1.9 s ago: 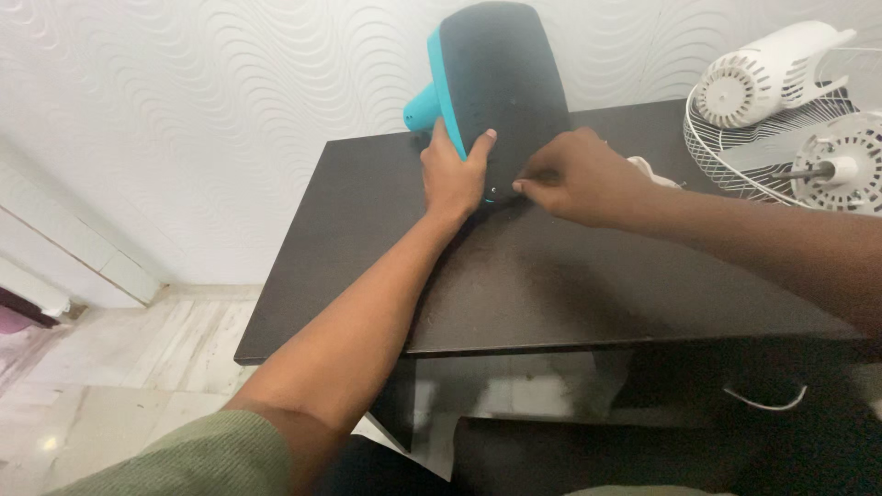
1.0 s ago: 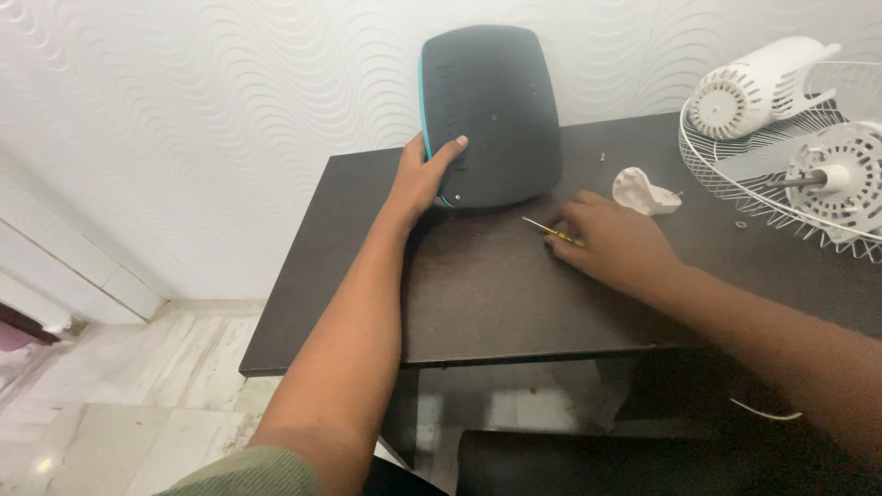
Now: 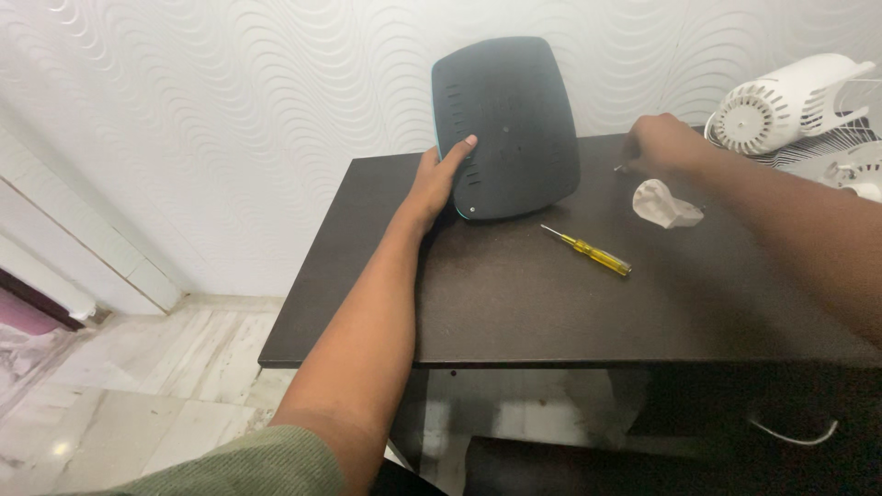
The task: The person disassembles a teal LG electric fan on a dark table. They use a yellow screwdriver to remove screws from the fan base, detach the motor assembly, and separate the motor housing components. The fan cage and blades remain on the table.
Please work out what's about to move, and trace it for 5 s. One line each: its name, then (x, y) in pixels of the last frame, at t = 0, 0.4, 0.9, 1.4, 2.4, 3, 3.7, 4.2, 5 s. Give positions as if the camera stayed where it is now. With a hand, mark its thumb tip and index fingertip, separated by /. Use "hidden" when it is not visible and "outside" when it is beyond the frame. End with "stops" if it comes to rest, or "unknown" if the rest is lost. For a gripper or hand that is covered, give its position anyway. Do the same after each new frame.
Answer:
yellow screwdriver: (590, 251) (590, 251) (590, 251) (590, 251) (590, 251) (590, 251) (590, 251) (590, 251) (601, 174)
small silver screw: (619, 168) (604, 168) (599, 172) (591, 180) (569, 199) (569, 194) (569, 196) (557, 185) (553, 185)
left hand: (471, 138)/(471, 146) (471, 140)/(466, 149) (473, 146)/(465, 152) (489, 174)/(472, 152) (491, 171)/(472, 144) (496, 171)/(479, 140) (498, 173)/(476, 141) (484, 164)/(464, 142) (483, 164)/(466, 140)
right hand: (627, 175)/(630, 166) (610, 172)/(605, 161) (608, 174)/(604, 165) (600, 159)/(607, 149) (573, 199)/(572, 189) (570, 198)/(571, 191) (569, 199)/(571, 190) (562, 232)/(585, 223) (590, 181)/(589, 172)

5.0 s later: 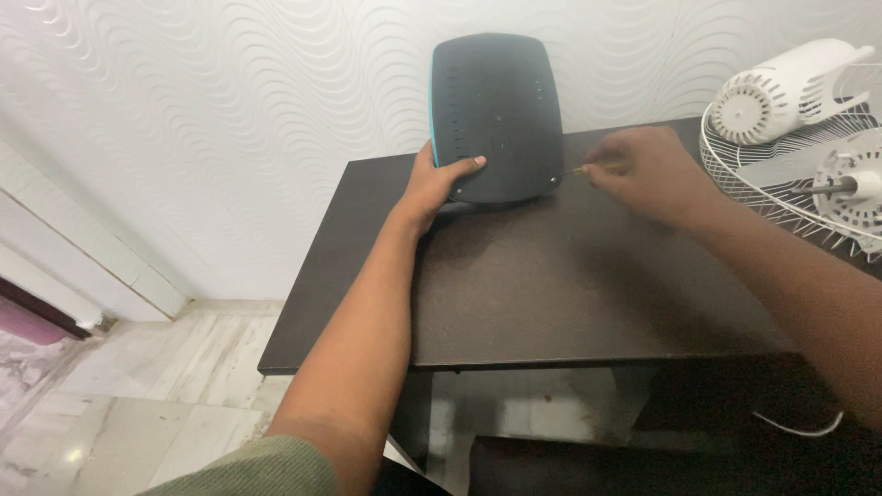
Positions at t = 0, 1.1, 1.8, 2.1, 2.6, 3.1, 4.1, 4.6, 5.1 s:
yellow screwdriver: (601, 167) (588, 176) (589, 172) (589, 174) (584, 177) (576, 179) stops
right hand: (590, 174)/(589, 165) (580, 184)/(596, 174) (581, 183)/(590, 161) (586, 187)/(603, 167) (579, 182)/(603, 175) (577, 187)/(606, 182) (580, 181)/(595, 176) (580, 185)/(602, 180) (588, 186)/(594, 175)

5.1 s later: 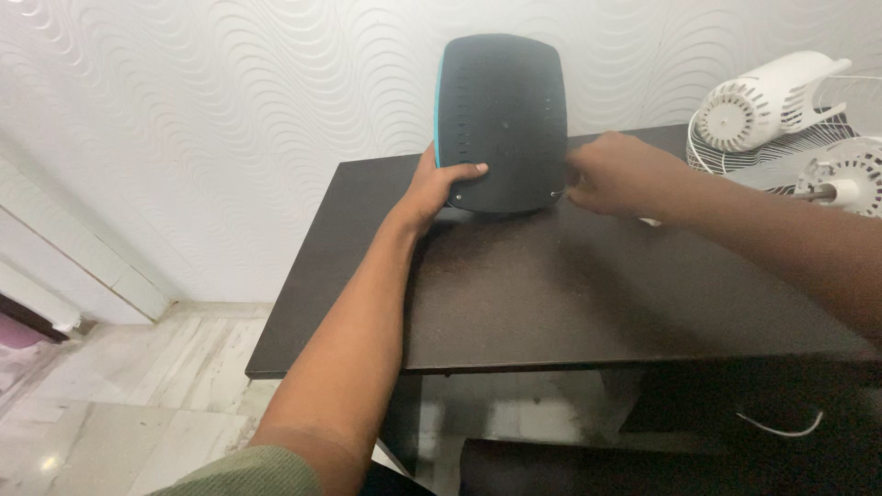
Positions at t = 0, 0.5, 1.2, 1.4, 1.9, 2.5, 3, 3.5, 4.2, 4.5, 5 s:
teal fan base with black bottom: (502, 124) (499, 123) (501, 126) (500, 130) (493, 129) (482, 128) (481, 130) (482, 141) (487, 134) stops
yellow screwdriver: (571, 187) (568, 188) (570, 186) (571, 191) (573, 192) (567, 224) (560, 227) (570, 230) (580, 231) stops
crumpled white cloth: (650, 222) (650, 222) (650, 222) (650, 222) (650, 222) (650, 222) (650, 222) (650, 222) (594, 187) (596, 173) (596, 173)
small silver screw: (553, 193) (550, 192) (553, 194) (551, 198) (548, 195) (531, 195) (510, 213) (447, 212) (450, 204) (446, 204) (431, 191)
left hand: (484, 172)/(465, 140) (478, 167)/(465, 135) (481, 173)/(465, 155) (478, 174)/(470, 153) (475, 178)/(470, 153) (463, 178)/(453, 150) (435, 158)/(421, 118) (422, 137)/(404, 113) (457, 179)/(415, 132) (451, 177)/(420, 133) (446, 158)/(407, 132)
right hand: (583, 193)/(589, 183) (580, 196)/(580, 188) (587, 197)/(571, 192) (576, 202)/(570, 197) (571, 193)/(583, 192) (560, 236)/(564, 213) (560, 239)/(567, 215) (558, 235)/(567, 218) (608, 213)/(590, 190) (657, 154)/(641, 148) (695, 205)/(686, 195)

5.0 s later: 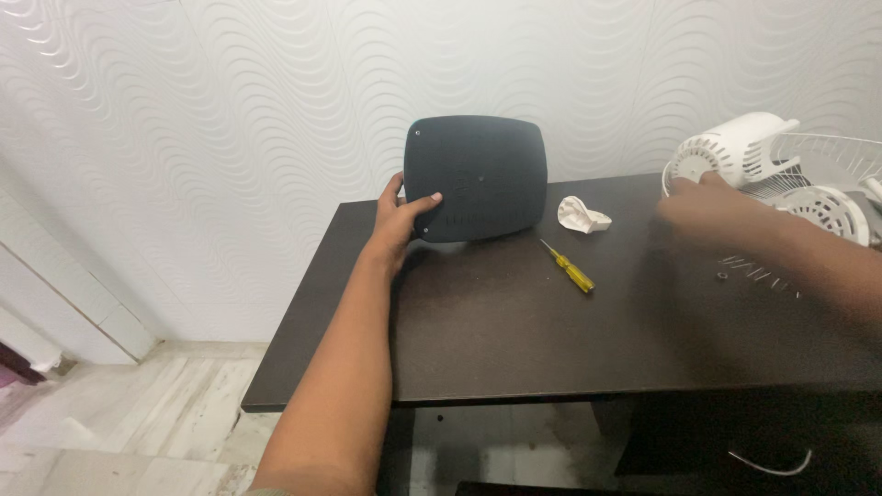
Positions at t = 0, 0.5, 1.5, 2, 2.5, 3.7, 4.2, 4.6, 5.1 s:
teal fan base with black bottom: (475, 178) (470, 170) (468, 167) (468, 152) (503, 163) (513, 164) stops
small silver screw: (426, 230) (413, 218) (395, 196) (397, 191) (429, 198) (439, 198) stops
left hand: (441, 200)/(404, 175) (428, 189)/(401, 163) (453, 204)/(418, 186) (458, 190)/(428, 183) (493, 202)/(451, 185) (500, 208)/(467, 189) stops
right hand: (670, 245)/(662, 236) (645, 262)/(645, 251) (569, 253)/(572, 243) (558, 250)/(552, 238) (562, 247)/(558, 237) (557, 247)/(558, 238) stops

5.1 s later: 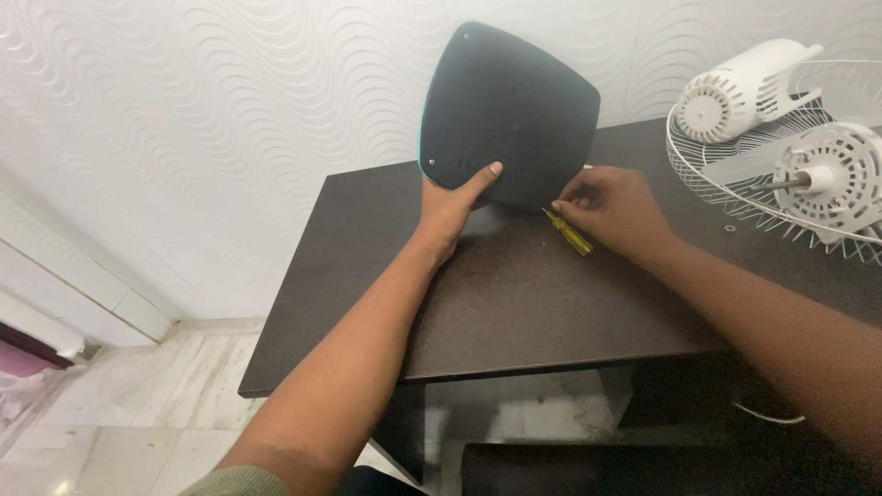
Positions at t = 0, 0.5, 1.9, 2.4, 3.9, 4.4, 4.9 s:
teal fan base with black bottom: (507, 117) (505, 117) (482, 119) stops
yellow screwdriver: (569, 233) (569, 233) (575, 199) (575, 206) (564, 205) stops
small silver screw: (431, 161) (429, 159) (419, 156) stops
small silver screw: (555, 201) (548, 198) (530, 196) (531, 199) (524, 199) stops
left hand: (497, 168)/(466, 149) (495, 164)/(469, 144) (478, 160)/(442, 149) (479, 164)/(457, 148) (474, 159)/(425, 152) (475, 161)/(454, 145) (475, 163)/(451, 150)
right hand: (557, 208)/(566, 200) (548, 205)/(575, 209) (569, 206)/(571, 197) (568, 208)/(576, 196) (564, 211)/(583, 208) (560, 207)/(579, 208) (559, 217)/(572, 200)

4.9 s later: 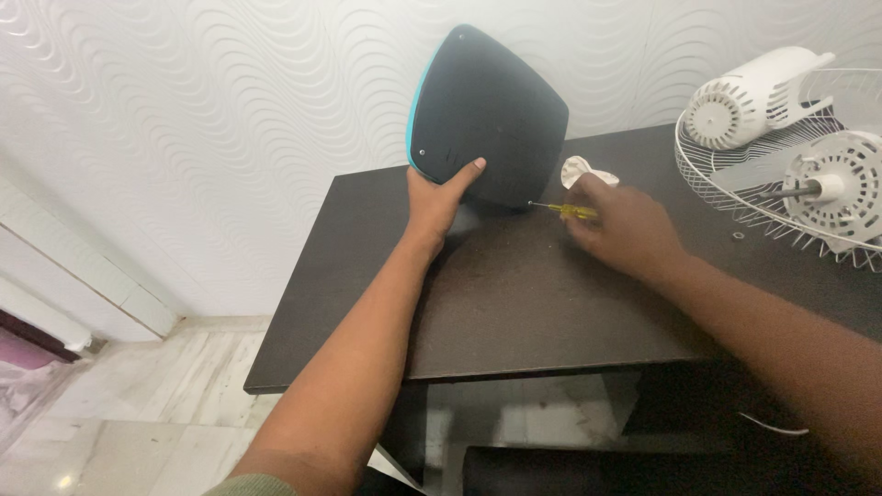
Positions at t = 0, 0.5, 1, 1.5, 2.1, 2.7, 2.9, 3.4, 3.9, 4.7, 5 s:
small silver screw: (422, 153) (420, 153) (421, 155) (419, 155) (419, 156) (423, 164) (426, 160) (425, 160) (436, 157) (432, 160) (438, 171)
left hand: (482, 164)/(457, 150) (479, 164)/(457, 147) (481, 166)/(459, 151) (479, 166)/(460, 148) (481, 166)/(455, 146) (495, 181)/(472, 169) (498, 178)/(477, 165) (498, 180)/(479, 166) (504, 178)/(484, 169) (499, 176)/(474, 164) (458, 146)/(446, 146)
right hand: (564, 219)/(578, 203) (562, 216)/(575, 208) (562, 221)/(578, 223) (561, 220)/(579, 216) (562, 222)/(580, 205) (559, 214)/(565, 204) (560, 217)/(571, 216) (566, 208)/(575, 200) (563, 219)/(569, 215) (558, 211)/(570, 214) (565, 208)/(573, 205)

